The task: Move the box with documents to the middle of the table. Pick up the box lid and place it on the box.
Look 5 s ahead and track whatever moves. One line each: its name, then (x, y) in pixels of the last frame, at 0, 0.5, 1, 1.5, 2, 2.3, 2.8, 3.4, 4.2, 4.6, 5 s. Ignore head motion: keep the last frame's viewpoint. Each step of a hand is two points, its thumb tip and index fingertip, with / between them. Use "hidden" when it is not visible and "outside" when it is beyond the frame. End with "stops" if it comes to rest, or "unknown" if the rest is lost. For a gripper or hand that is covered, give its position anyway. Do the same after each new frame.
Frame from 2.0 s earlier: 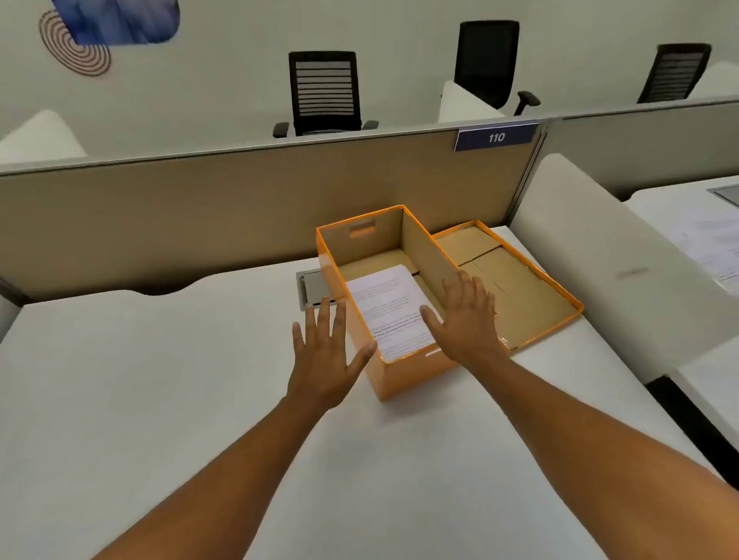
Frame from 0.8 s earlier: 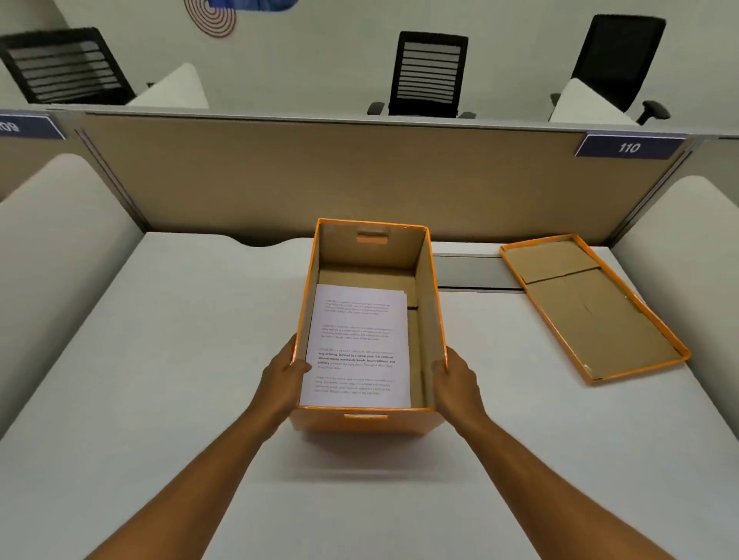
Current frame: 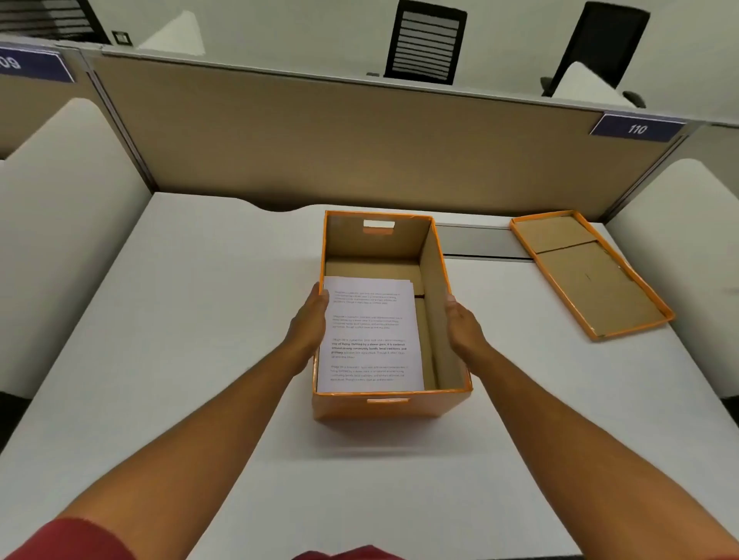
orange cardboard box with documents: (385, 315) (416, 353) (416, 356) (419, 372) (419, 373) stops
orange box lid: (590, 272) (590, 272) (590, 272) (590, 272) (590, 272) (590, 272) (590, 272) (560, 315) (536, 359) (551, 351) (529, 332)
left hand: (328, 284)/(331, 278) (353, 331)/(349, 319) (351, 305)/(339, 299) (355, 323)/(350, 315) (361, 322)/(347, 311) (424, 317)/(408, 286) (573, 328)/(562, 305) (554, 342)/(540, 326) (552, 401)/(533, 368) (573, 371)/(542, 349) (649, 304)/(606, 282)
right hand: (451, 293)/(440, 311) (489, 348)/(472, 359) (486, 317)/(477, 326) (489, 337)/(479, 370) (488, 337)/(475, 367) (504, 329)/(486, 335) (584, 338)/(590, 321) (592, 348)/(586, 333) (599, 364)/(620, 345) (644, 324)/(643, 332) (651, 304)/(620, 311)

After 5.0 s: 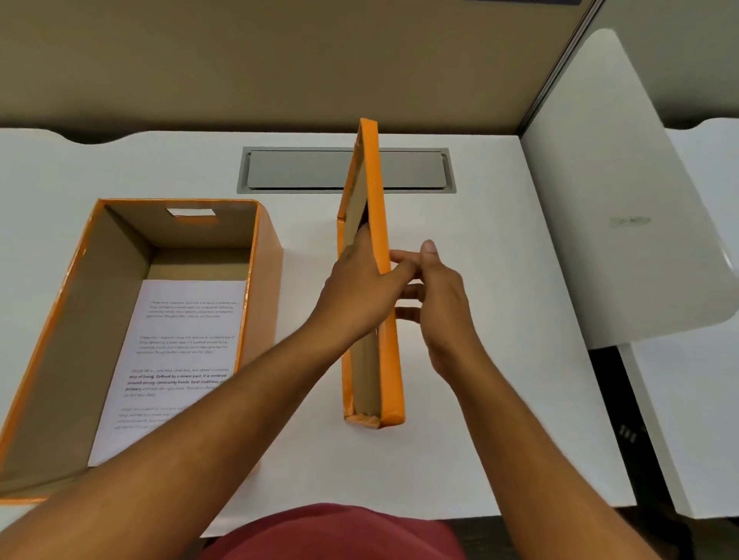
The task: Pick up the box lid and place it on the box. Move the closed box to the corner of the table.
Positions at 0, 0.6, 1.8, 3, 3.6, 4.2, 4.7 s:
orange box lid: (369, 277) (352, 274) (174, 328) (157, 336) (136, 344) (157, 343) (181, 346)
left hand: (417, 247)/(389, 217) (362, 257)/(349, 225) (25, 307)/(51, 285) outside/(38, 381) outside (41, 269)/(34, 241) (86, 202)/(95, 188)
right hand: (427, 247)/(387, 258) (377, 304)/(369, 316) (177, 348)/(231, 320) (195, 425)/(228, 424) (171, 436)/(241, 394) (210, 284)/(247, 258) (244, 195)/(244, 205)

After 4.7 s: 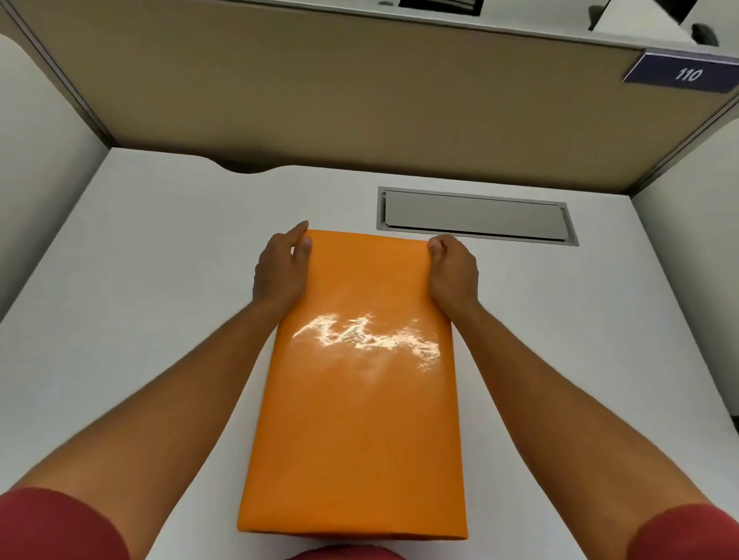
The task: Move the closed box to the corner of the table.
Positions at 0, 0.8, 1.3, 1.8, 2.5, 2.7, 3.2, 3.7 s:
orange cardboard box with documents: (361, 387) (363, 388) (256, 333) (144, 306) (115, 257) (113, 235) (84, 215) (83, 191)
orange box lid: (361, 375) (362, 380) (253, 316) (140, 289) (105, 234) (99, 209) (71, 190) (65, 163)
left hand: (307, 238)/(302, 223) (299, 347)/(287, 343) (169, 280)/(181, 287) (42, 256)/(75, 273) (22, 199)/(55, 223) (22, 176)/(41, 199) (47, 219)/(52, 193) (52, 195)/(54, 169)
right hand: (440, 242)/(429, 250) (433, 360)/(439, 343) (300, 297)/(328, 284) (161, 264)/(198, 260) (128, 209)/(175, 216) (121, 187)/(169, 200) (46, 240)/(78, 206) (51, 212)/(85, 185)

